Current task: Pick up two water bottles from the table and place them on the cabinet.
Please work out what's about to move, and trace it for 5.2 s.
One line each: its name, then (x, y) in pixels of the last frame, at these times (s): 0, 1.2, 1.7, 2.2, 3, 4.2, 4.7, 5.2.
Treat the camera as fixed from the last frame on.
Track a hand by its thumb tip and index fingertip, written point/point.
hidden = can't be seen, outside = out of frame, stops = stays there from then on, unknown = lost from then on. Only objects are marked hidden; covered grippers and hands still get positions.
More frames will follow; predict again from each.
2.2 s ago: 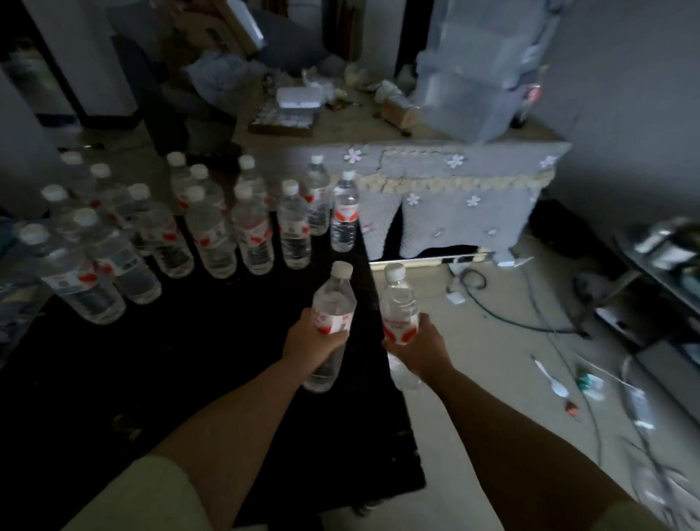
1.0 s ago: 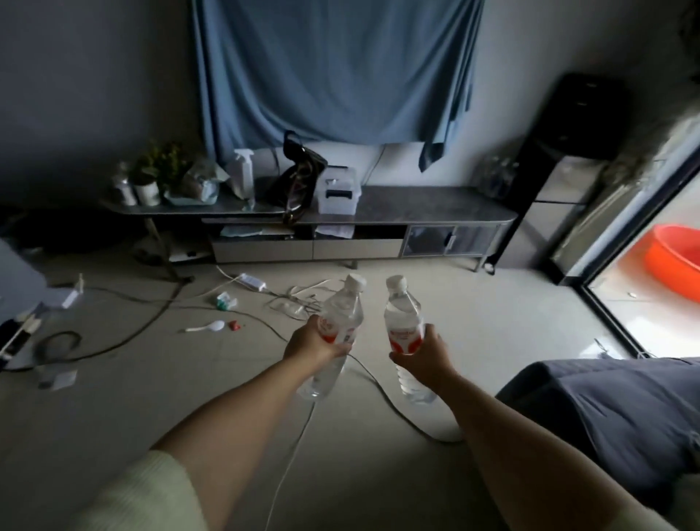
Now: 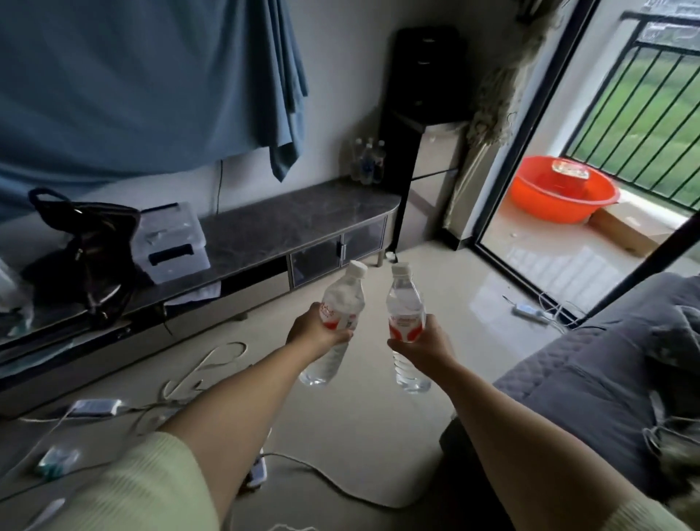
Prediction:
clear water bottle with red label: (335, 322) (372, 195) (356, 164) (352, 161) (358, 176) (363, 156) (363, 156) hidden
clear water bottle with red label: (407, 326) (421, 192) (398, 156) (387, 155) (383, 172) (379, 158) (379, 158) hidden
left hand: (356, 332)/(332, 314) (387, 195)/(374, 195) (367, 160)/(355, 163) (362, 155)/(351, 157) (365, 172)/(357, 171) (356, 119)/(346, 113) (331, 116)/(321, 108) (316, 134)/(299, 130)
right hand: (388, 343)/(412, 326) (411, 198)/(422, 194) (388, 162)/(399, 159) (379, 158)/(390, 157) (375, 172)/(384, 173) (374, 128)/(379, 120) (351, 114)/(347, 112) (331, 131)/(321, 128)

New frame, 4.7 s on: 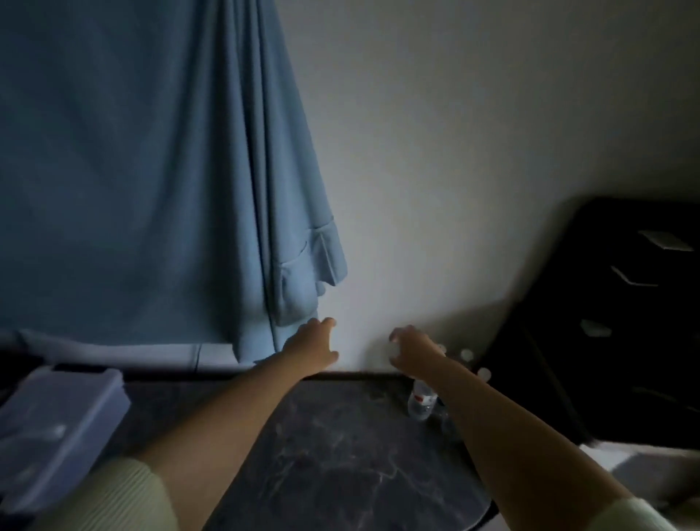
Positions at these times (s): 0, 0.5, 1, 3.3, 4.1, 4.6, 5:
left hand: (337, 354)/(331, 322) (240, 435)/(211, 405) outside unknown
right hand: (391, 355)/(391, 338) (312, 402)/(302, 377) outside unknown

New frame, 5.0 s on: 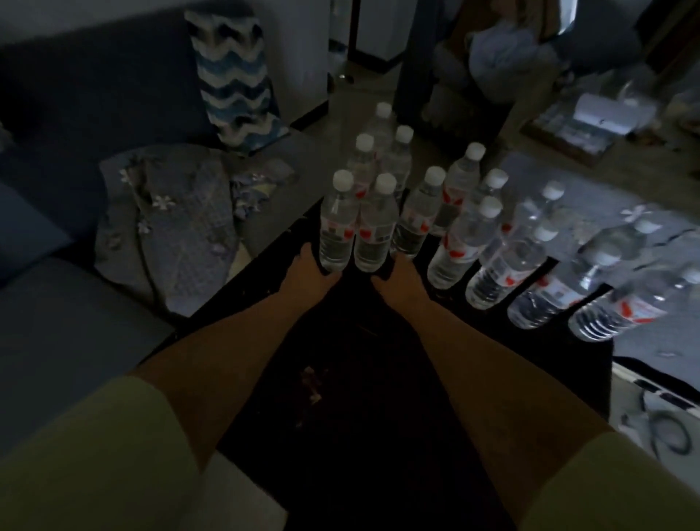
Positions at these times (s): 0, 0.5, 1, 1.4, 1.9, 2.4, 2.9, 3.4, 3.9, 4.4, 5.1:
clear water bottle with red label: (338, 223) (338, 216) (335, 242) (356, 326) (534, 421) outside hidden hidden hidden hidden hidden
clear water bottle with red label: (375, 224) (376, 219) (383, 249) (439, 341) (647, 487) outside hidden hidden hidden hidden hidden
left hand: (346, 268)/(308, 241) (349, 237)/(329, 218) (346, 260)/(320, 233) (371, 333)/(353, 308) (559, 454)/(530, 406) outside unknown
right hand: (371, 274)/(384, 253) (357, 237)/(382, 224) (367, 271)/(393, 248) (429, 354)/(447, 337) (614, 493)/(646, 483) outside unknown

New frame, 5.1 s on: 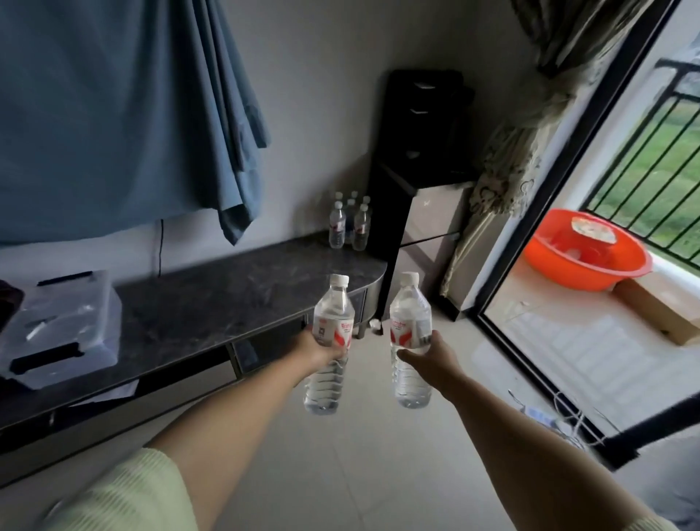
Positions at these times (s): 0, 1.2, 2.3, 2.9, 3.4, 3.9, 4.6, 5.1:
clear water bottle with red label: (329, 343) (307, 232) (324, 233) (321, 229) (323, 227) (323, 227) (323, 227) hidden
clear water bottle with red label: (410, 340) (355, 217) (352, 237) (350, 236) (350, 236) (350, 236) (350, 236) hidden
left hand: (347, 352)/(338, 340) (319, 221)/(308, 222) (330, 224)/(321, 220) (325, 220)/(313, 212) (336, 172)/(330, 163) (333, 157)/(329, 145) (300, 171)/(285, 163) (232, 243)/(197, 244)
right hand: (397, 351)/(415, 339) (346, 221)/(358, 222) (343, 240)/(357, 239) (346, 239)/(362, 237) (357, 185)/(373, 181) (355, 162)/(362, 155) (317, 168)/(313, 162) (251, 216)/(231, 211)

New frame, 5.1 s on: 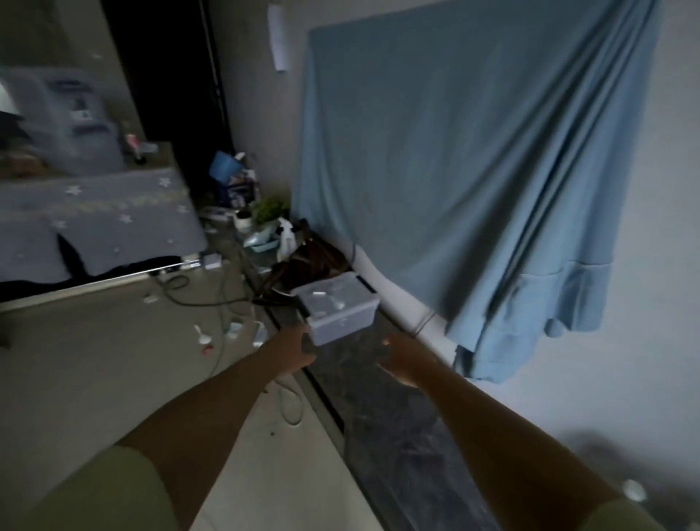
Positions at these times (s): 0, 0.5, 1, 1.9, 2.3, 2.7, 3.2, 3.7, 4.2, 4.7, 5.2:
left hand: (315, 356)/(306, 327) outside outside outside outside outside outside outside outside outside outside
right hand: (379, 360)/(383, 338) (131, 486)/(155, 450) outside outside outside outside outside outside outside outside outside

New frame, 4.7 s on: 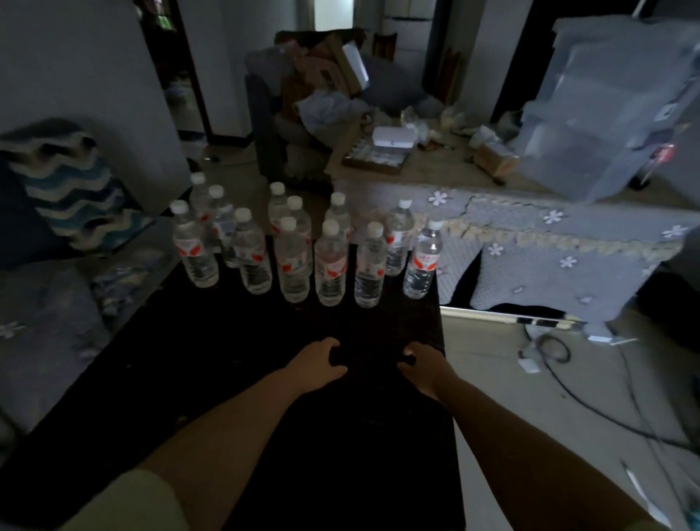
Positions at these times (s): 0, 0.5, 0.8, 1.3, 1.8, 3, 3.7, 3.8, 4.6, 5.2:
clear water bottle with red label: (371, 266) (373, 265) (375, 264) (386, 287) (371, 352) outside hidden hidden hidden hidden
clear water bottle with red label: (422, 261) (426, 259) (429, 258) (430, 288) (438, 371) outside hidden hidden hidden hidden
left hand: (349, 365)/(338, 340) (388, 287)/(359, 270) (390, 276)/(365, 264) (398, 303)/(378, 287) (386, 370)/(372, 350) outside unknown
right hand: (398, 363)/(405, 353) (407, 281)/(433, 273) (407, 259)/(436, 256) (413, 290)/(436, 282) (418, 361)/(443, 359) outside unknown

